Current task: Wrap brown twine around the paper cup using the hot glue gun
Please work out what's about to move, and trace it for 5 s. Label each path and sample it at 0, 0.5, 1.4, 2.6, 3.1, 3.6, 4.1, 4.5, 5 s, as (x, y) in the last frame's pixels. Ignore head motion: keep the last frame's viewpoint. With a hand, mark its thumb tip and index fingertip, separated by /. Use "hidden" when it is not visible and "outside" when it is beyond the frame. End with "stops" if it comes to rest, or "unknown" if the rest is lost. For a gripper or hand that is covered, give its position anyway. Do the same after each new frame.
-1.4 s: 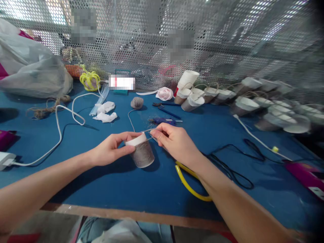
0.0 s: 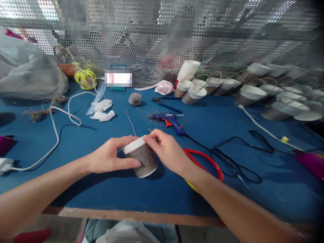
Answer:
twine-wrapped paper cup: (142, 158) (139, 157) (139, 159) (138, 146) (136, 140) stops
blue hot glue gun: (170, 121) (170, 121) (170, 121) (169, 119) (178, 109) (177, 139) (172, 143) stops
brown twine strand: (138, 136) (138, 135) (137, 137) (123, 129) (122, 126) stops
left hand: (139, 164)/(145, 152) (141, 157)/(139, 156) (139, 154)/(136, 158) (134, 147)/(129, 150) (131, 141)/(127, 144) stops
right hand: (144, 135)/(151, 143) (143, 138)/(145, 141) (140, 142)/(148, 150) (169, 116)/(175, 119) (172, 120)/(173, 116) (163, 149)/(169, 156) (165, 149)/(160, 148) (161, 152)/(161, 152) (163, 154)/(162, 152)

